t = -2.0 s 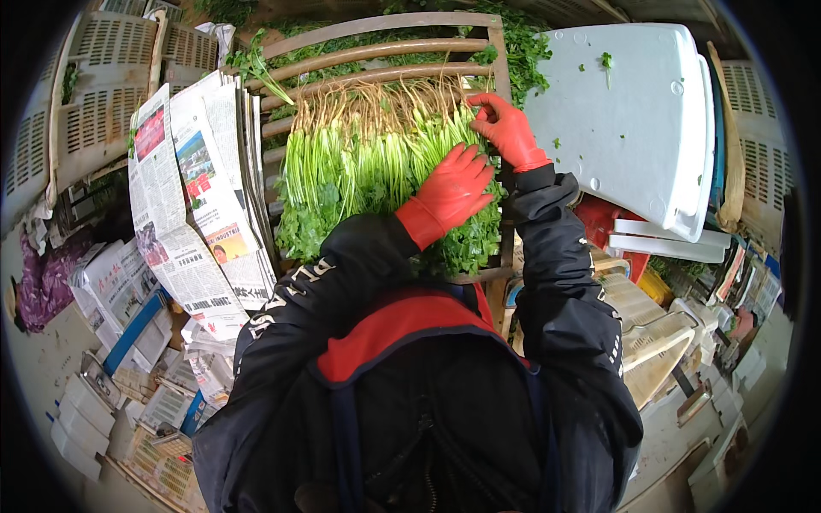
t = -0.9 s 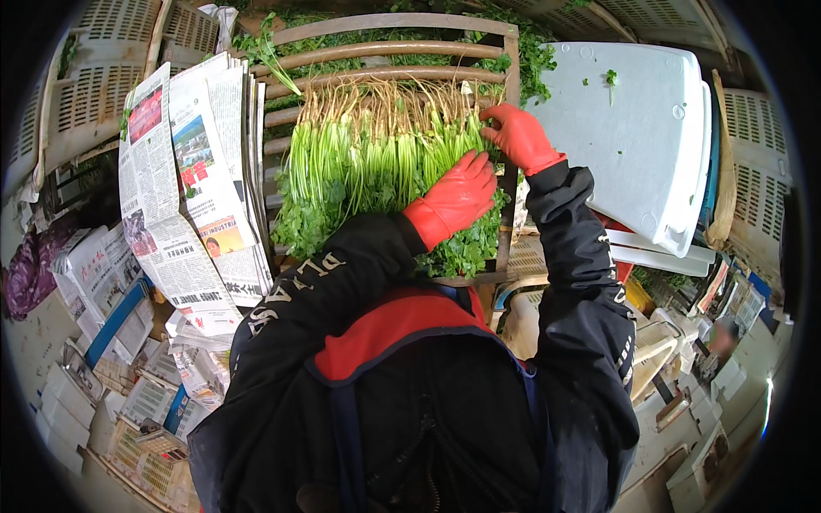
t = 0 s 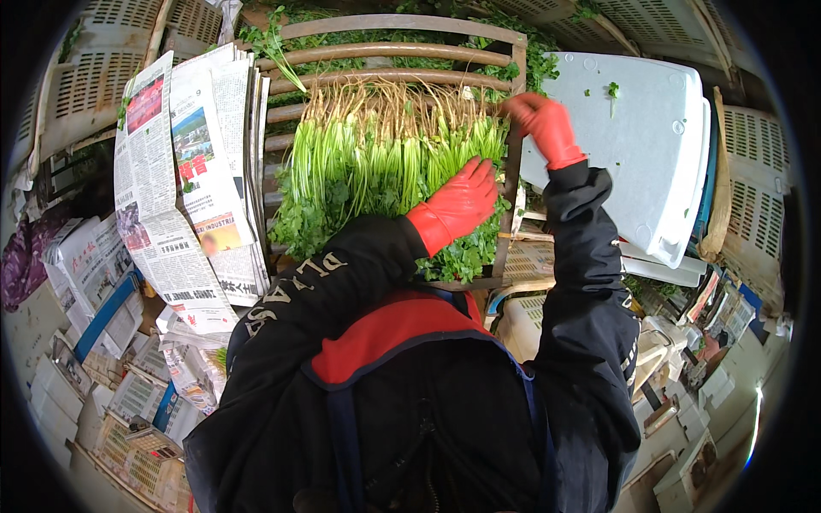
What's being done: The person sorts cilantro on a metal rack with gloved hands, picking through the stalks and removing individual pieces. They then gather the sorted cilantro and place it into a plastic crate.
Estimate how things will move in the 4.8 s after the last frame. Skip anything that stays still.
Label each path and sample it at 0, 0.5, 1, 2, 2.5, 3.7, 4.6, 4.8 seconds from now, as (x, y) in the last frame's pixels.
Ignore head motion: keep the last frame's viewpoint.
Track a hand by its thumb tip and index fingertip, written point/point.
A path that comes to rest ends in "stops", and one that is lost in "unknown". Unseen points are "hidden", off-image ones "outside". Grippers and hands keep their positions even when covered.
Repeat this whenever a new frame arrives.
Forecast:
left hand: (488, 208)/(492, 182) (490, 209)/(494, 184) (488, 210)/(492, 185) (469, 219)/(485, 191) (477, 223)/(487, 187) (471, 216)/(483, 187) (465, 224)/(481, 199) (460, 223)/(483, 199)
right hand: (510, 104)/(511, 108) (489, 131)/(491, 133) (487, 153)/(497, 161) (479, 132)/(480, 134) (662, 162)/(661, 134) (477, 127)/(474, 129) (463, 146)/(465, 136) (516, 106)/(511, 106)

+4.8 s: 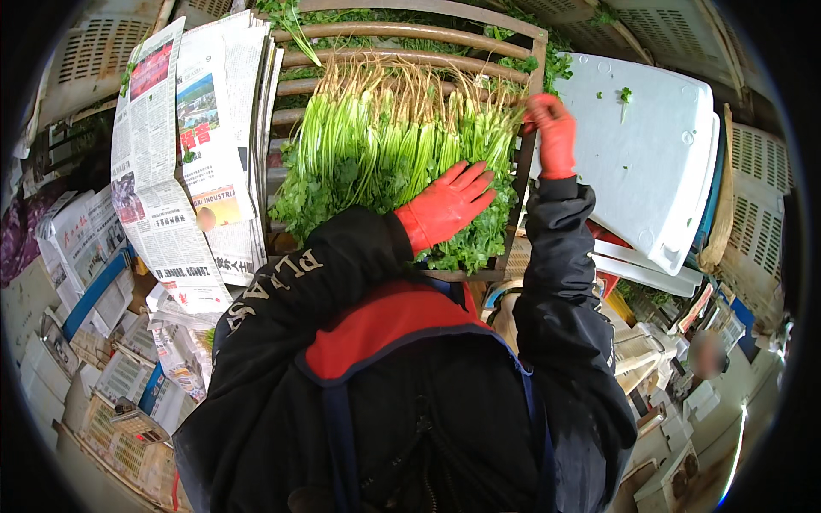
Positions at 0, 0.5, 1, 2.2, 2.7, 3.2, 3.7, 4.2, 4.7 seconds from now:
cilantro stalk: hidden hidden hidden (484, 300) (454, 162) (473, 154) hidden hidden hidden
left hand: (467, 213)/(492, 190) (462, 214)/(492, 191) (474, 214)/(497, 189) (500, 192)/(510, 176) (496, 214)/(516, 188) (469, 208)/(485, 191) (465, 207)/(484, 187) (465, 207)/(484, 188) (458, 216)/(477, 193)
right hand: (532, 100)/(527, 100) (493, 130)/(494, 123) (499, 146)/(494, 137) (519, 307)/(513, 297) (444, 133)/(454, 115) (474, 136)/(481, 138) (582, 81)/(559, 80) (491, 138)/(492, 148) (465, 119)/(454, 113)

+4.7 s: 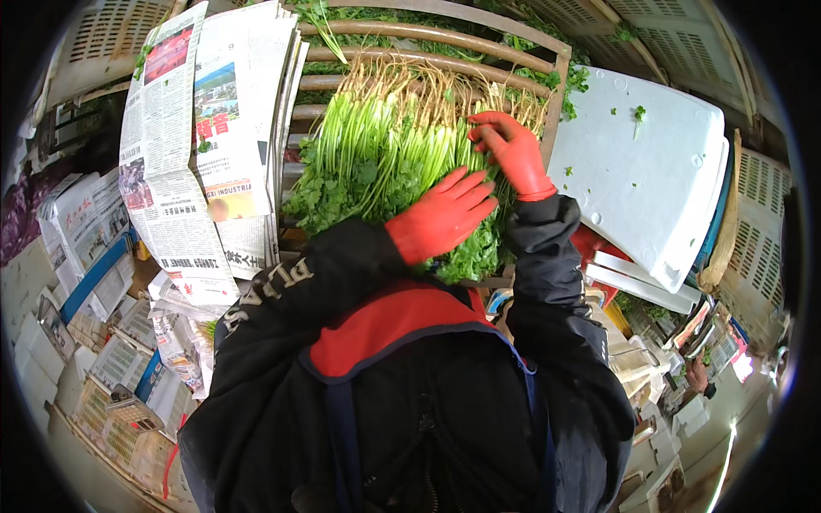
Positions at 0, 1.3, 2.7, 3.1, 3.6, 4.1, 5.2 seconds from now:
left hand: (472, 222)/(492, 201) (441, 216)/(460, 198) (432, 209)/(446, 185) (436, 209)/(449, 186) (440, 210)/(453, 186) (426, 184)/(431, 156) (422, 190)/(431, 162)
right hand: (485, 127)/(474, 120) (480, 100)/(479, 97) (488, 141)/(487, 126) (458, 142)/(460, 119) (564, 67)/(545, 55) (441, 122)/(445, 124) (416, 114)/(403, 112)

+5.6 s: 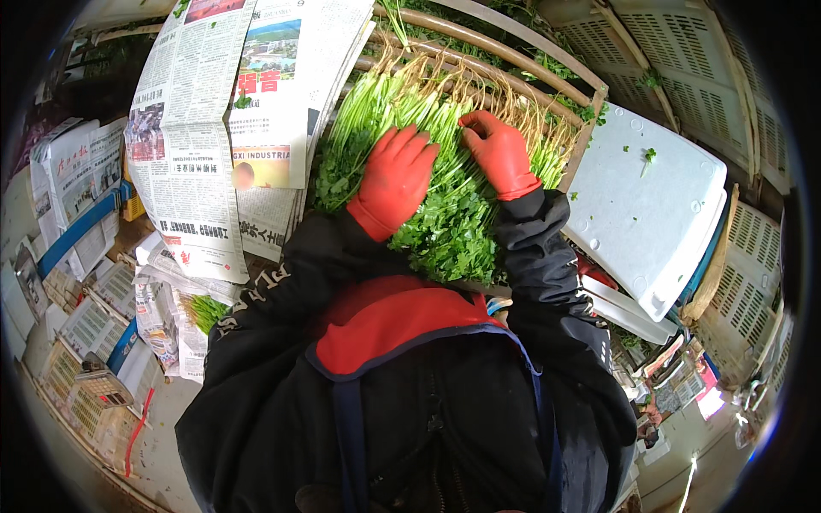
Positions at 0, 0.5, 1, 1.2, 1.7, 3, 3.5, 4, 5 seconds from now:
cilantro sprig: hidden hidden hidden hidden (463, 141) (634, 88) hidden hidden hidden
cilantro sprig: hidden hidden hidden hidden hidden hidden hidden (451, 197) (743, 204)
left hand: (425, 166)/(438, 144) (433, 159)/(445, 139) (432, 160)/(450, 136) (436, 158)/(449, 135) (434, 154)/(442, 135) (434, 150)/(446, 123) (428, 155)/(445, 133) (475, 153)/(451, 151) (453, 152)/(441, 146)
right hand: (467, 130)/(466, 122) (472, 105)/(472, 103) (480, 111)/(480, 103) (475, 115)/(473, 106) (477, 142)/(471, 132) (638, 97)/(628, 90) (484, 114)/(489, 107) (457, 198)/(444, 174) (617, 140)/(608, 114)

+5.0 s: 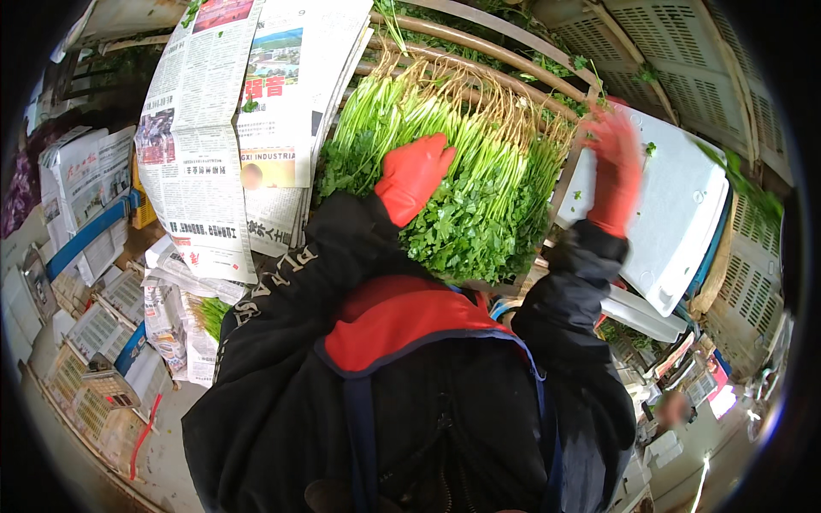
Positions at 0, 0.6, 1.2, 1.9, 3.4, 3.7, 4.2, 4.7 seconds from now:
left hand: (453, 152)/(442, 147) (424, 138)/(423, 128) (432, 145)/(429, 131) (410, 132)/(411, 120) (465, 219)/(479, 200) (476, 234)/(489, 217) (479, 285)/(490, 272) (478, 287)/(492, 276)
right hand: (613, 130)/(602, 106) (448, 116)/(454, 106) (442, 117)/(447, 117) (647, 187)/(629, 171) (565, 346)/(570, 334) (566, 339)/(570, 324) (551, 333)/(561, 315) (547, 337)/(557, 318)

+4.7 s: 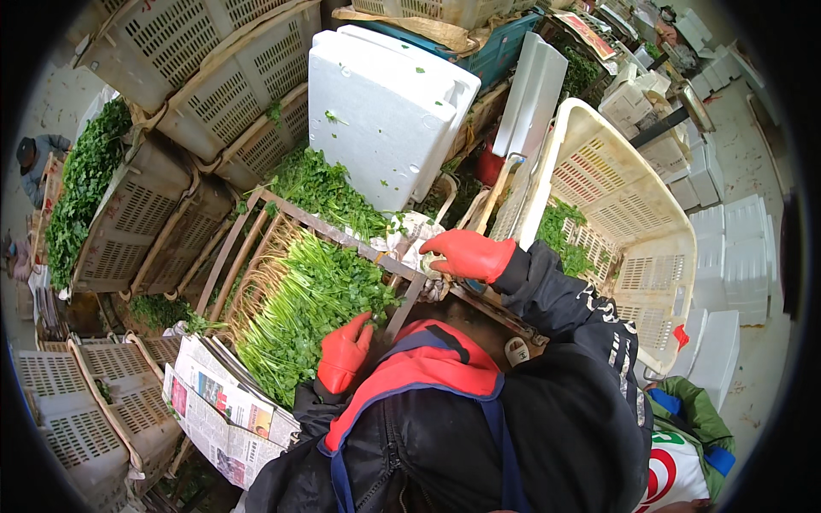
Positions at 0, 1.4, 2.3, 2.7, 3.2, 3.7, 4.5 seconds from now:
cilantro stalk with root: hidden hidden (280, 349) (300, 369) (287, 376) (289, 368) (290, 347)
left hand: (369, 328)/(368, 313) (255, 358)/(250, 365) (284, 351)/(271, 351) (285, 354)/(287, 353) (267, 360)/(288, 354) (275, 355)/(290, 348) (290, 348)/(295, 353)
right hand: (436, 266)/(423, 251) (336, 301)/(321, 293) (280, 347)/(289, 346) (258, 258)/(257, 271) (270, 346)/(262, 344) (269, 336)/(278, 339) (288, 339)/(301, 345)

